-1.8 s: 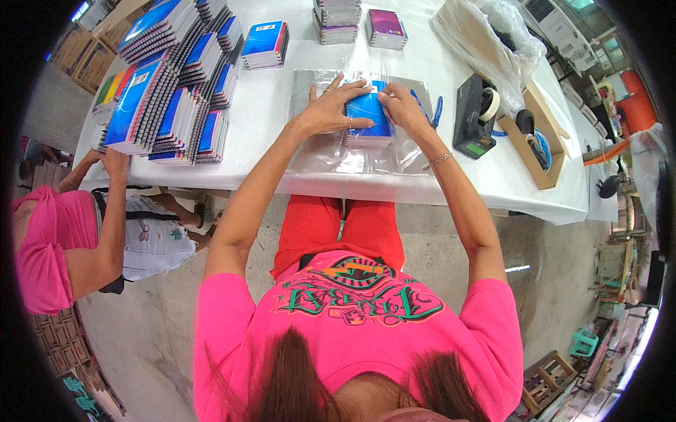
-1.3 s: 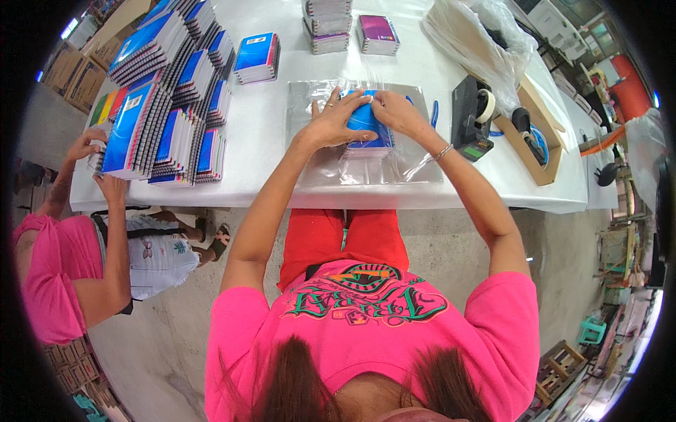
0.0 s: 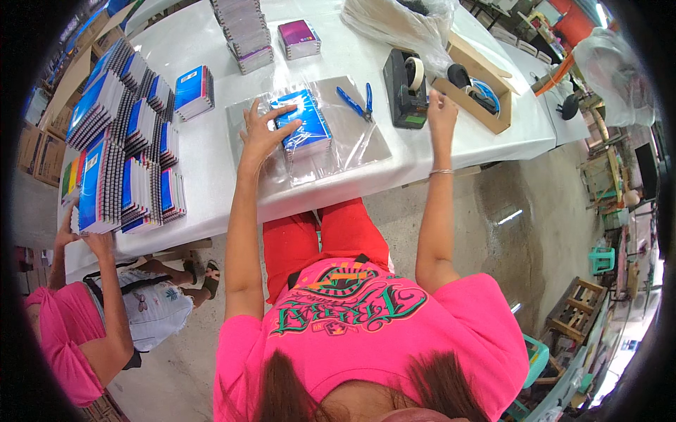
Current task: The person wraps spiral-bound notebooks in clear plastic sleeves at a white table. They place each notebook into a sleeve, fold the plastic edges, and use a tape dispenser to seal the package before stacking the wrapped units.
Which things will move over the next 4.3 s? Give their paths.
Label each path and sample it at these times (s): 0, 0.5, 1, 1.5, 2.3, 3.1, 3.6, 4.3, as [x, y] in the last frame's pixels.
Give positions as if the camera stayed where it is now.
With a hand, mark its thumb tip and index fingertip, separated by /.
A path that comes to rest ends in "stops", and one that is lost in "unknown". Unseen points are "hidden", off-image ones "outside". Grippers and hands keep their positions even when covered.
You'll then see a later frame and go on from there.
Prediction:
piece of clear tape: hidden [422, 96] [431, 141] [292, 110] hidden hidden hidden hidden
right hand: [423, 89]/[428, 91] [425, 94]/[423, 99] [432, 127]/[431, 132] [293, 114]/[299, 113] [303, 102]/[314, 97] [311, 128]/[328, 89] [302, 127]/[303, 99] [304, 115]/[298, 105]

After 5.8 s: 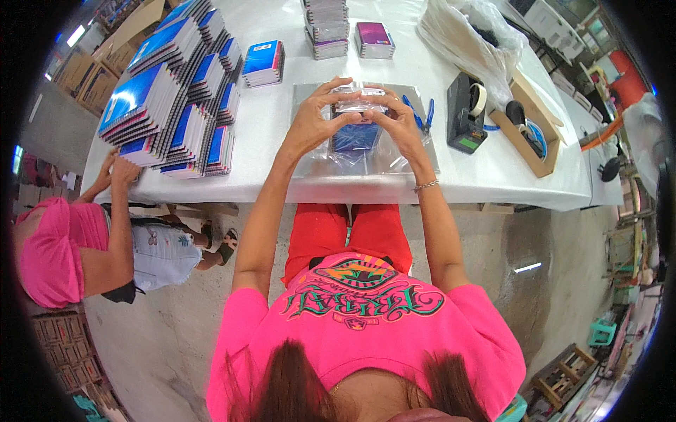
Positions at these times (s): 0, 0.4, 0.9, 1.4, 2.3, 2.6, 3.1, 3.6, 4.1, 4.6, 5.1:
stack of small blue spiral notebooks: [356, 124] [358, 119] [361, 120] [362, 121] [352, 125] [356, 127] [357, 127] [351, 108] [356, 126] stops
clear plastic wrapping sheet: [356, 122] [357, 120] [361, 120] [361, 122] [352, 125] [356, 127] [357, 127] [351, 106] [357, 123] [351, 115] [359, 113]
piece of clear tape: hidden hidden [480, 120] [468, 165] [360, 114] [358, 114] [352, 150] hidden hidden hidden hidden
left hand: [354, 111]/[357, 96] [350, 115]/[352, 111] [354, 115]/[356, 112] [353, 115]/[358, 113] [348, 121]/[355, 112] [342, 126]/[367, 95] [379, 122]/[381, 80] [342, 130]/[321, 100] [360, 140]/[325, 86] [339, 78]/[349, 57] [358, 138]/[335, 61]
right hand: [366, 114]/[363, 99] [431, 116]/[445, 103] [484, 119]/[481, 129] [470, 154]/[467, 160] [363, 110]/[363, 124] [362, 110]/[364, 124] [350, 153]/[360, 166] [361, 121]/[381, 74] [371, 135]/[372, 87] [370, 93]/[364, 76] [387, 128]/[401, 64]

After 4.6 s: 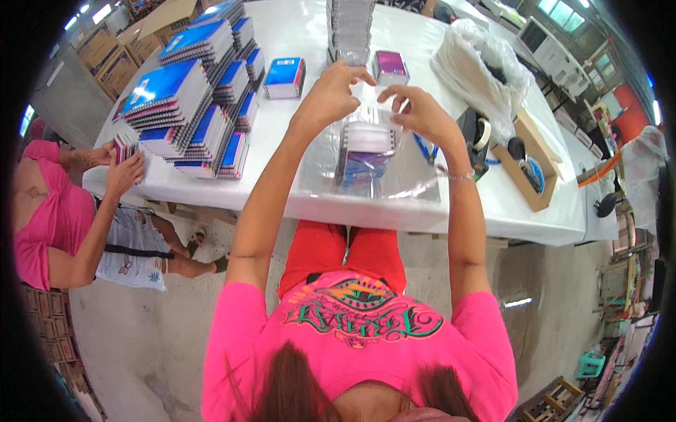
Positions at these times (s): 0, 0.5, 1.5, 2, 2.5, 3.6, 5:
stack of small blue spiral notebooks: [367, 153] [367, 153] [367, 153] [367, 153] [367, 153] [370, 138] [373, 130]
clear plastic wrapping sheet: [367, 139] [374, 138] [370, 139] [367, 142] [370, 126] [366, 140] [368, 140]
left hand: [359, 103]/[371, 84] [371, 162]/[357, 87] [366, 131]/[364, 123] [362, 125]/[359, 111] [359, 80]/[362, 70] [366, 138]/[366, 128] [362, 121]/[366, 116]
right hand: [387, 121]/[382, 104] [398, 155]/[417, 96] [393, 121]/[397, 114] [388, 125]/[386, 116] [398, 88]/[394, 75] [379, 137]/[380, 130] [371, 142]/[372, 117]

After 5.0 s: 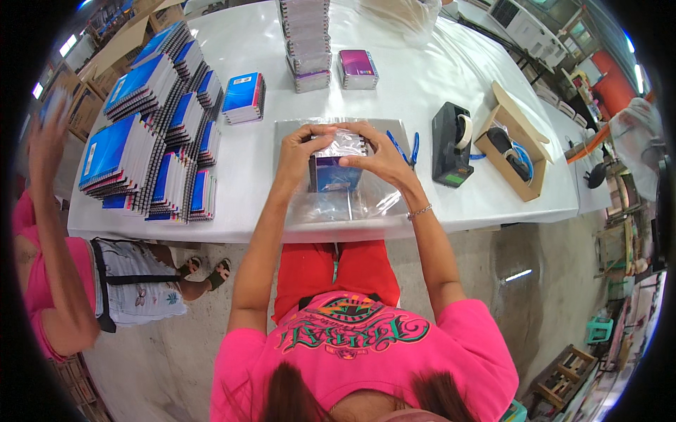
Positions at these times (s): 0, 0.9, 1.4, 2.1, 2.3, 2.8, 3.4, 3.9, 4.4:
piece of clear tape: hidden hidden [469, 156] [445, 187] [379, 165] [339, 151] [340, 149] [338, 160] hidden
left hand: [330, 139]/[333, 132] [332, 158]/[337, 147] [333, 157]/[337, 148] [334, 158]/[338, 150] [334, 159]/[336, 151] [336, 159]/[337, 151] [331, 167]/[346, 138] [324, 170]/[339, 139] [331, 182]/[296, 128]
right hand: [342, 162]/[340, 132] [462, 152]/[469, 149] [469, 157]/[467, 160] [447, 182]/[443, 185] [384, 159]/[380, 166] [343, 147]/[347, 160] [345, 148]/[352, 161] [339, 160]/[361, 174] [348, 164]/[375, 135]

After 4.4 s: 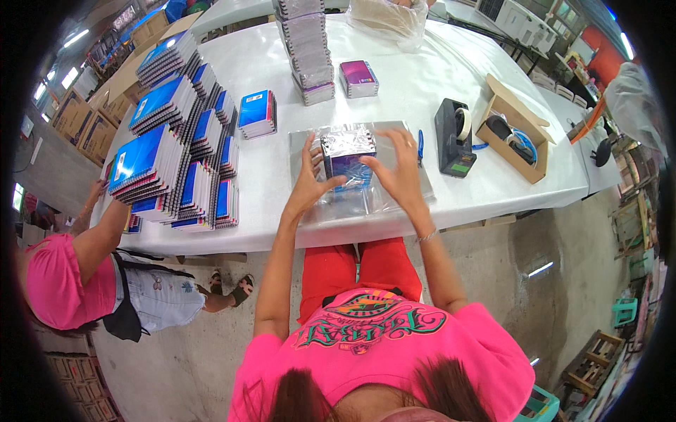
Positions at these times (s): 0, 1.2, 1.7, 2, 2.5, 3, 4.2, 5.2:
stack of small blue spiral notebooks: [350, 158] [366, 65] stops
stack of small blue spiral notebooks: [257, 113] [257, 113] [261, 113] [274, 104] [258, 112] [322, 129] [364, 161] [356, 162]
clear plastic wrapping sheet: [350, 158] [366, 65] stops
left hand: [348, 181]/[311, 134] [315, 183]/[304, 170] [267, 124]/[239, 132] [286, 119]/[250, 121] [268, 126]/[240, 132] [326, 130]/[305, 118] [369, 185]/[334, 148] [352, 173]/[335, 151]
right hand: [362, 161]/[384, 132] [349, 88]/[346, 75] [261, 115]/[283, 110] [284, 101]/[290, 102] [258, 102]/[257, 107] [339, 133]/[340, 114] [370, 191]/[370, 165] [363, 180]/[373, 144]

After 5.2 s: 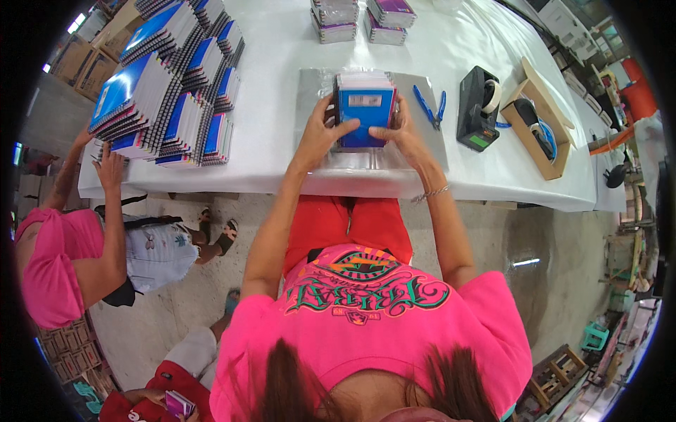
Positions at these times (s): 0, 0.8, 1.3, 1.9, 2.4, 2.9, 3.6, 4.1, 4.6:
blue-handled cutting pliers: [432, 110] [432, 110] [432, 110] [432, 110] [430, 105] [437, 99] [453, 98] [441, 114] [450, 119]
left hand: [359, 122]/[343, 96] [365, 103]/[353, 107] [363, 102]/[355, 109] [320, 103]/[295, 99] [412, 140]/[417, 131] [434, 146]/[428, 143] [422, 134]/[418, 134] [417, 133]/[413, 126] [414, 118]/[402, 103]
right hand: [370, 132]/[386, 94] [378, 113]/[376, 113] [378, 111]/[375, 112] [417, 126]/[435, 115] [434, 110]/[437, 103] [440, 104]/[441, 97] [445, 104]/[446, 97] [437, 119]/[440, 114] [407, 106]/[415, 95]

